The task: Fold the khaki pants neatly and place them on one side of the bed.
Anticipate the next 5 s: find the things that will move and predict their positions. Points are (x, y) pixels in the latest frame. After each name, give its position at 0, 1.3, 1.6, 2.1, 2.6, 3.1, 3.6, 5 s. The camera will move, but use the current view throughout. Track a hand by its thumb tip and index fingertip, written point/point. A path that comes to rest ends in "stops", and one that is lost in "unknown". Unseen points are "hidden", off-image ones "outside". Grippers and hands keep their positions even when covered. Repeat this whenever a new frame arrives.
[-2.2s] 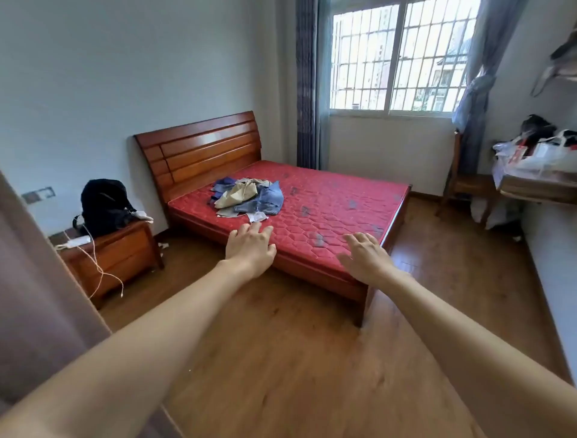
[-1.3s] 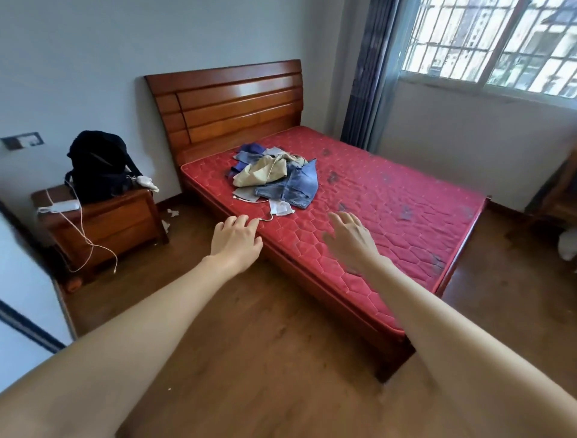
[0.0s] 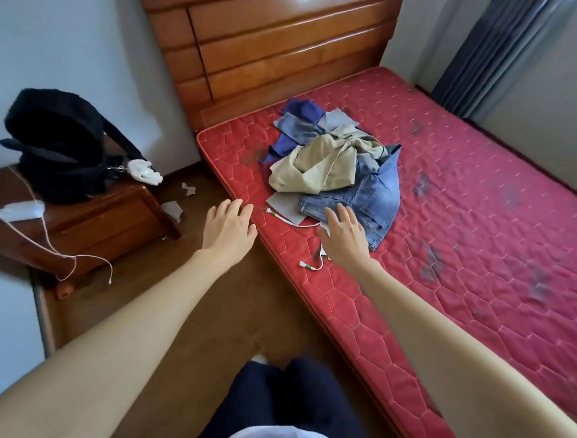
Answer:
khaki pants: (323, 163) (323, 163) (323, 163) (330, 161) (332, 148) (316, 167) (316, 168) (333, 144)
left hand: (252, 223)/(247, 204) (315, 93)/(318, 89) (326, 114)/(330, 110) (324, 148)/(328, 144) (314, 132)/(317, 133) (278, 166)/(285, 167) (290, 155)/(288, 151) (345, 132)/(344, 132)
right hand: (321, 225)/(329, 206) (346, 110)/(355, 108) (348, 123)/(357, 124) (344, 151)/(346, 153) (349, 150)/(350, 151) (313, 192)/(316, 196) (310, 151)/(318, 140) (327, 138)/(343, 145)

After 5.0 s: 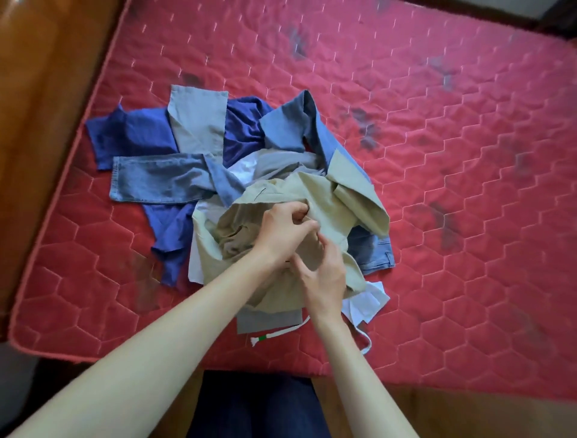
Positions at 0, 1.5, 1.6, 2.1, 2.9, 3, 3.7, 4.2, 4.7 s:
khaki pants: (293, 235) (300, 226) (303, 205) hidden hidden hidden hidden hidden hidden
left hand: (315, 222)/(313, 224) (290, 82)/(299, 83) (285, 28)/(300, 31) unknown
right hand: (289, 251)/(316, 233) (366, 242)/(360, 240) (421, 211)/(417, 211) unknown

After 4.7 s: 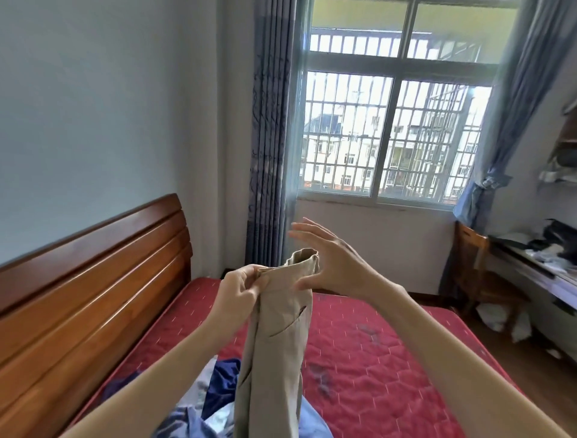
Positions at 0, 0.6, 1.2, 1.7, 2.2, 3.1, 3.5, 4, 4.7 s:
khaki pants: (275, 352) (295, 276) (385, 309) outside outside (399, 427) stops
left hand: (268, 277)/(278, 273) (255, 252)/(245, 213) (322, 306)/(323, 306) outside outside (382, 420)/(383, 425) (376, 415)/(364, 407) stops
right hand: (289, 286)/(286, 234) (299, 170)/(320, 171) (454, 112)/(484, 107) outside (543, 369)/(544, 364) (388, 342)/(393, 341) (369, 363)/(365, 356) (377, 353)/(376, 346) (429, 419)/(426, 408)

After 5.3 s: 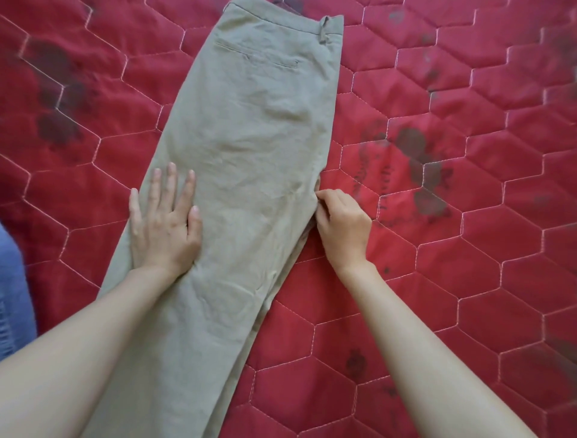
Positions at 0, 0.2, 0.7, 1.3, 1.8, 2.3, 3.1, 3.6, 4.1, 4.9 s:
khaki pants: (230, 244) (231, 243) (232, 241) (240, 251) (240, 251) (240, 251) (233, 271) (219, 274) (211, 278) (217, 300)
left hand: (193, 208)/(186, 172) (191, 207)/(184, 170) (192, 205)/(183, 169) (198, 219)/(184, 184) (199, 220)/(186, 185) (148, 350)/(147, 300) outside outside outside outside
right hand: (320, 201)/(318, 199) (348, 211)/(341, 209) (343, 210)/(338, 209) (311, 221)/(332, 191) (254, 188)/(263, 153) (247, 301)/(288, 271) outside outside outside outside

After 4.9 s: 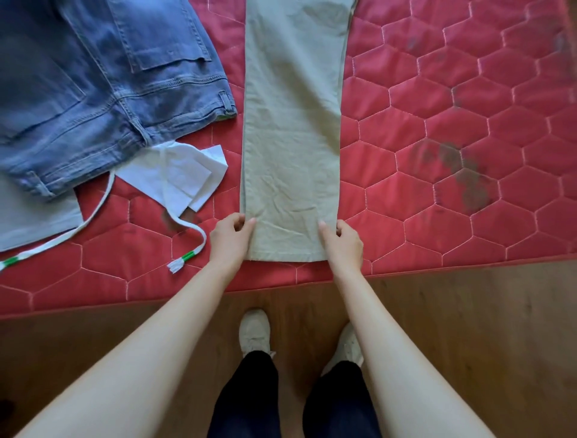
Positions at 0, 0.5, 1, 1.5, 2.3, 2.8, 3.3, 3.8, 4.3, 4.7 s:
khaki pants: (293, 95) (291, 96) (286, 105) (292, 122) stops
left hand: (252, 217)/(254, 220) (233, 231)/(238, 235) (215, 263)/(214, 237) (249, 224)/(225, 197) (274, 129)/(261, 110) (277, 25)/outside (277, 26)/(272, 5) outside outside outside
right hand: (324, 221)/(323, 232) (320, 246)/(319, 251) (316, 259)/(327, 242) (302, 234)/(318, 211) (334, 139)/(347, 120) (319, 56)/(330, 35) (300, 8)/outside outside outside outside

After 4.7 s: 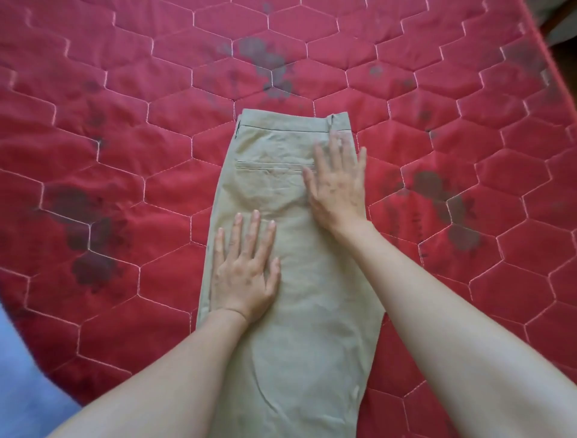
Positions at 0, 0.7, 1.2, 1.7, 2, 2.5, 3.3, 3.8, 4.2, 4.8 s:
khaki pants: (288, 298) (288, 298) (288, 298) (288, 298) (288, 298) (288, 298) outside (279, 420) outside outside
left hand: (274, 258)/(268, 223) (275, 258)/(270, 224) (274, 377)/(267, 332) outside outside outside outside outside outside outside
right hand: (308, 169)/(318, 141) (295, 273)/(303, 240) (299, 352)/(313, 312) outside outside outside outside outside outside outside

